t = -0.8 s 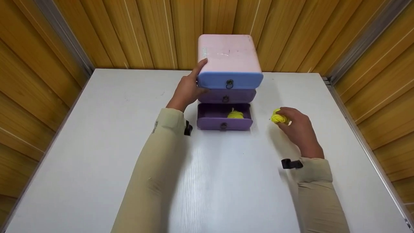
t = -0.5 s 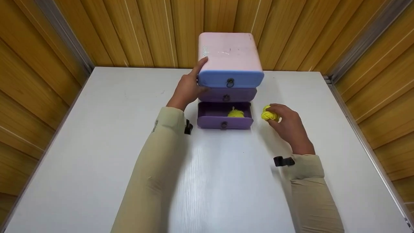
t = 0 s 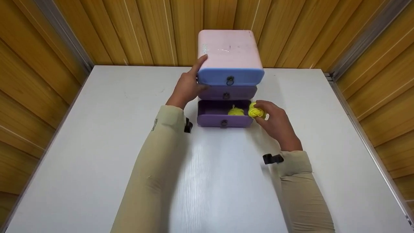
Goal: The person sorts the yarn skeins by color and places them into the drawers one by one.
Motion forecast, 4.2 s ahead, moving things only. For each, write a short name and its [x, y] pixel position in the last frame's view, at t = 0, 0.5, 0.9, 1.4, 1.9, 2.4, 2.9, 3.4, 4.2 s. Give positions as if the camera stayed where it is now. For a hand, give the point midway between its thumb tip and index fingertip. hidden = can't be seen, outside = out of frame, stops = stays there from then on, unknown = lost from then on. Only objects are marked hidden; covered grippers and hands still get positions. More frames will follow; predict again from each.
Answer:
yellow yarn skein: [256, 111] [247, 109] [241, 108] [232, 107] [227, 107] [218, 109] [217, 110] [217, 110] hidden
right hand: [259, 113] [250, 113] [244, 112] [235, 109] [230, 109] [224, 110] [228, 118] [231, 119] [231, 108]

